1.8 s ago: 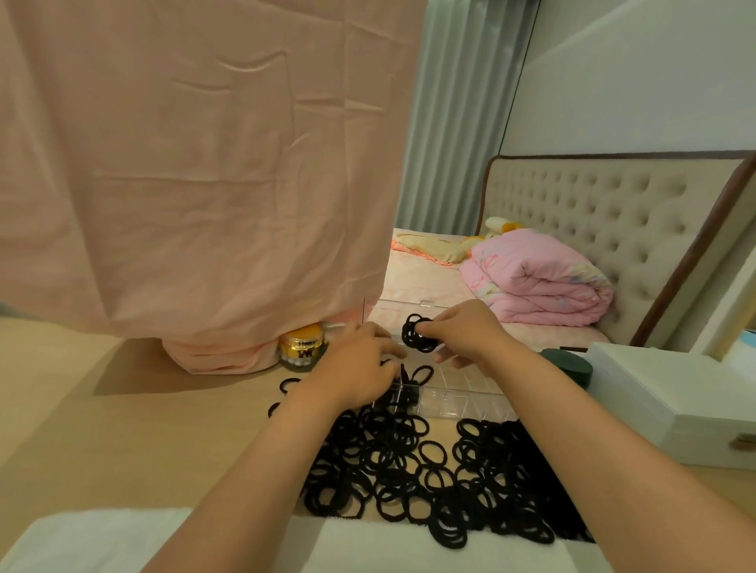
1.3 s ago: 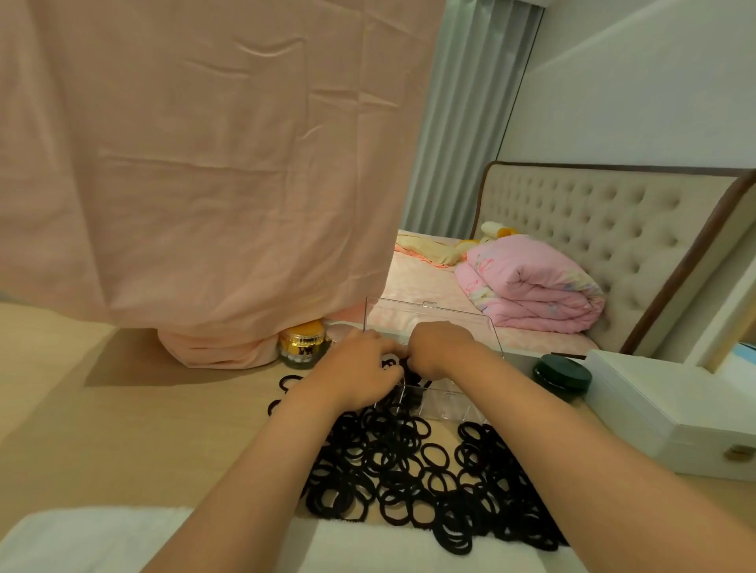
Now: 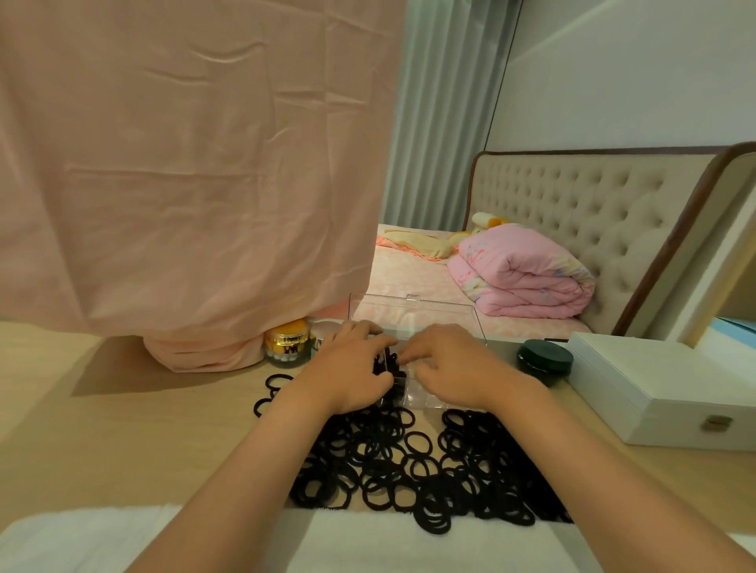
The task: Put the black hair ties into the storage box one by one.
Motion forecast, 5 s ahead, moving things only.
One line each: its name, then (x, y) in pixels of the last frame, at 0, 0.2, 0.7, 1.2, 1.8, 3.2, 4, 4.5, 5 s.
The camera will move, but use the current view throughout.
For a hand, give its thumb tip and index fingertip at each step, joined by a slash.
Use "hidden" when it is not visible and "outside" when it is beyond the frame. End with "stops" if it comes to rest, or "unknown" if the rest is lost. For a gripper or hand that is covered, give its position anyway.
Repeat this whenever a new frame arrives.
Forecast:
bunch of black hair ties: (389, 364) (395, 369) (411, 383) (411, 383) (411, 383) (411, 383) hidden hidden hidden
bunch of black hair ties: hidden hidden (432, 452) (425, 466) (432, 423) (421, 412) (382, 396) (368, 390) (390, 393)
left hand: (390, 370)/(399, 333) (412, 381)/(423, 369) (431, 473)/(433, 450) (423, 480)/(431, 461) (420, 417)/(419, 426) (422, 420)/(417, 421) (384, 391)/(382, 406) (368, 382)/(367, 398) (394, 391)/(398, 400)
right hand: (420, 361)/(393, 367) (462, 367)/(435, 371) (454, 456)/(429, 425) (453, 489)/(431, 473) (457, 429)/(453, 437) (429, 422)/(425, 389) (436, 415)/(424, 410) (415, 447)/(417, 450) (399, 394)/(395, 398)

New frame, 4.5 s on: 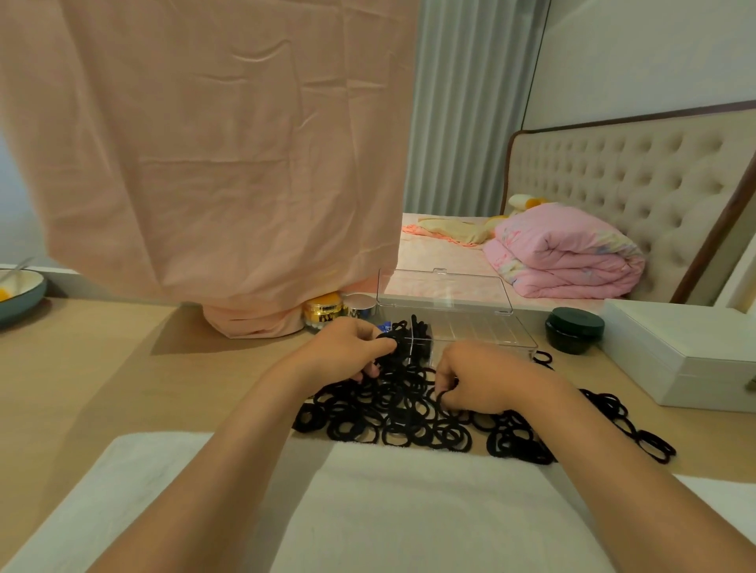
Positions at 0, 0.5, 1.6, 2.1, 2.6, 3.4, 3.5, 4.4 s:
bunch of black hair ties: (393, 346) (413, 348) (387, 352) (417, 348) (430, 328) (435, 327) (437, 328) (431, 340)
left hand: (392, 338)/(391, 352) (416, 344)/(420, 355) (386, 344)/(385, 351) (425, 344)/(420, 350) (429, 330)/(432, 325) (421, 327)/(425, 304) (422, 328)/(428, 304) (435, 342)/(436, 311)
right hand: (439, 398)/(441, 401) (419, 347)/(417, 351) (419, 367)/(423, 374) (422, 342)/(418, 344) (434, 325)/(429, 322) (436, 320)/(450, 322) (442, 322)/(452, 321) (454, 316)/(435, 317)

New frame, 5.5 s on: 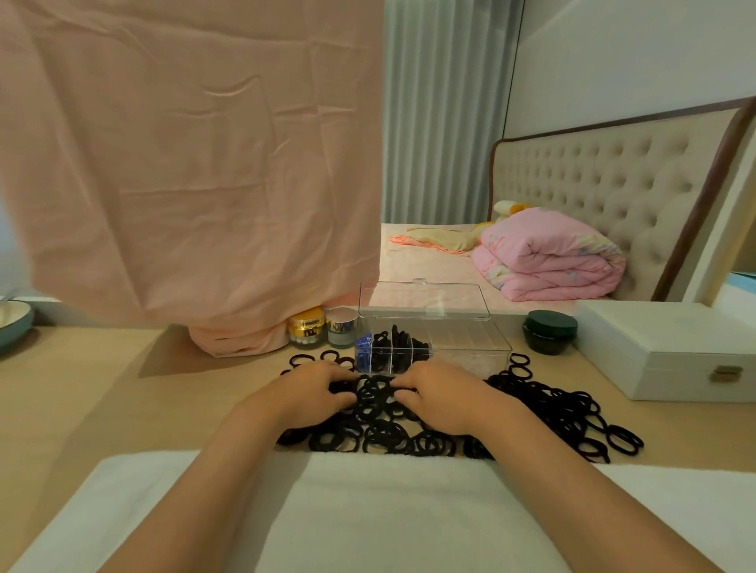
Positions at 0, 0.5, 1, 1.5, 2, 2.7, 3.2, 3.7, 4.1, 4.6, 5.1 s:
bunch of black hair ties: hidden (372, 392) (382, 364) (381, 365) (307, 359) (369, 356) (366, 363) (371, 354) (359, 360) (342, 357) (366, 357)
left hand: (355, 390)/(363, 369) (373, 390)/(380, 375) (378, 358)/(371, 368) (381, 368)/(382, 374) (309, 354)/(305, 360) (361, 358)/(367, 363) (357, 351)/(363, 355) (371, 357)/(375, 362) (357, 362)/(364, 368) (343, 358)/(343, 361) (372, 355)/(368, 362)
right hand: (395, 392)/(391, 396) (400, 410)/(405, 414) (390, 359)/(392, 376) (380, 358)/(385, 369) (320, 424)/(347, 412) (369, 357)/(371, 370) (378, 375)/(378, 374) (366, 346)/(370, 351) (364, 356)/(358, 353) (388, 418)/(380, 410) (370, 356)/(369, 362)

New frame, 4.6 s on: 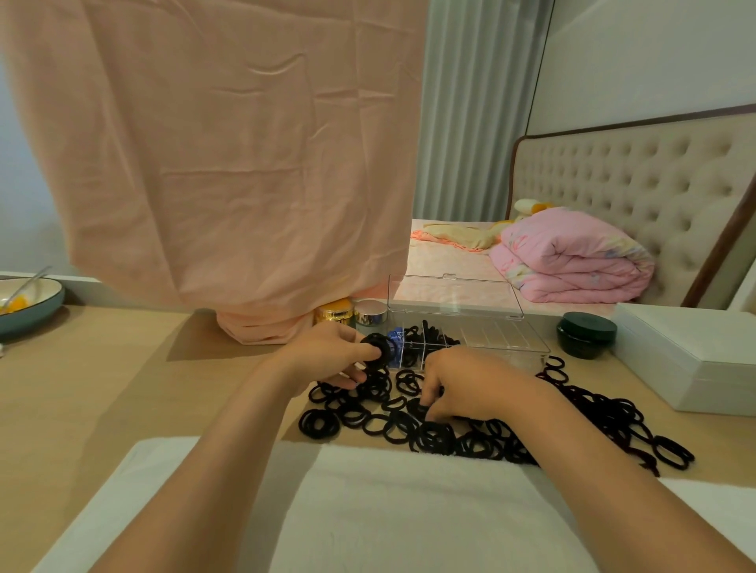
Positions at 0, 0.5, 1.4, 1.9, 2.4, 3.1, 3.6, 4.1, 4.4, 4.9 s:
bunch of black hair ties: (377, 350) (405, 351) (439, 334) (468, 303) (449, 324) (446, 328) (450, 331) (449, 338) (446, 332) (453, 335)
left hand: (378, 351)/(377, 354) (410, 350)/(404, 356) (437, 332)/(444, 336) (469, 297)/(470, 294) (431, 318)/(440, 301) (427, 322)/(441, 312) (441, 331)/(453, 314) (445, 330)/(456, 318) (443, 329)/(445, 298) (433, 383)/(445, 368)
right hand: (423, 415)/(414, 407) (411, 350)/(409, 357) (445, 323)/(451, 315) (469, 298)/(463, 301) (444, 318)/(465, 320) (462, 325)/(452, 338) (469, 314)/(455, 326) (461, 322)/(447, 341) (458, 337)/(439, 343) (477, 391)/(452, 378)

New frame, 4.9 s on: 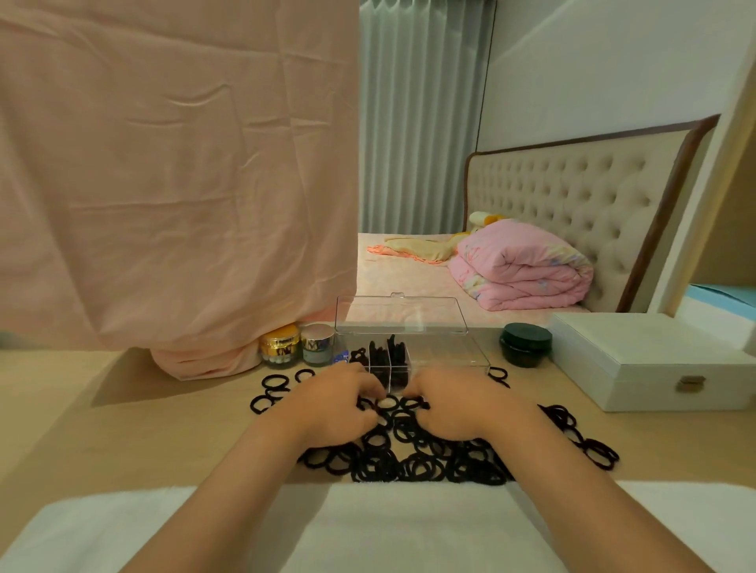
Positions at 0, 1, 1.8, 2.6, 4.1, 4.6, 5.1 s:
bunch of black hair ties: hidden (412, 405) (404, 402) (400, 415) (383, 395) (403, 372) (418, 348)
left hand: (375, 408)/(388, 391) (360, 374)/(365, 379) (349, 381)/(351, 380) (355, 406)/(358, 406) (378, 395)/(396, 375) (397, 365)/(402, 350) (393, 342)/(402, 324)
right hand: (419, 412)/(396, 401) (413, 395)/(395, 395) (406, 396)/(393, 398) (404, 409)/(378, 407) (385, 391)/(382, 383) (405, 366)/(400, 367) (416, 342)/(430, 347)

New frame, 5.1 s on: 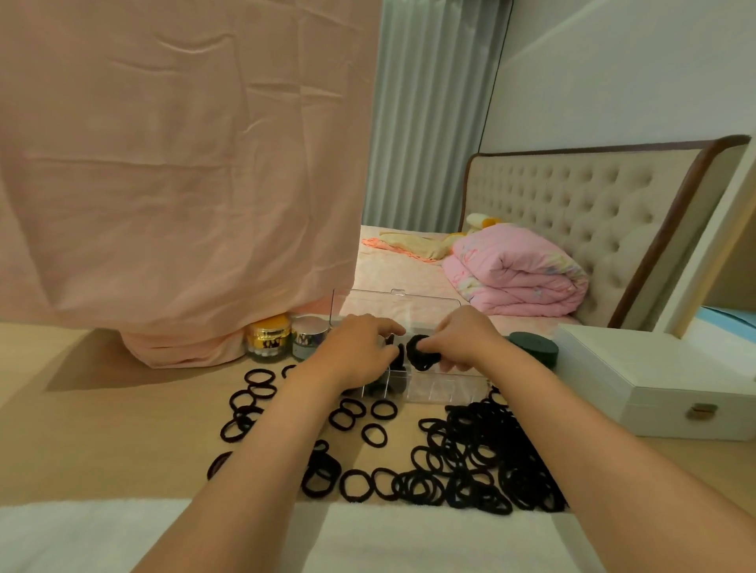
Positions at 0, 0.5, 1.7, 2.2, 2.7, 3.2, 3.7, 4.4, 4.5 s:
bunch of black hair ties: (422, 352) (414, 367) (415, 364) (417, 364) (419, 370) stops
pile of black hair ties: (278, 425) (278, 425) (278, 425) (278, 425) (296, 436) (365, 451) (393, 455) (395, 459) (393, 461)
black hair tie: hidden hidden hidden hidden hidden (310, 387) (320, 409) (336, 444) (351, 450)
left hand: (394, 343)/(405, 324) (415, 363)/(418, 338) (407, 372)/(415, 344) (407, 376)/(412, 338) (310, 399)/(292, 366) (368, 464)/(355, 406) (357, 394)/(372, 394) (334, 423)/(344, 425) (348, 426)/(366, 432)
right hand: (418, 345)/(433, 351) (421, 349)/(417, 331) (411, 357)/(409, 365) (410, 354)/(411, 344) (328, 423)/(324, 389) (382, 458)/(367, 426) (428, 403)/(404, 402) (375, 441)/(360, 425) (379, 435)/(366, 419)

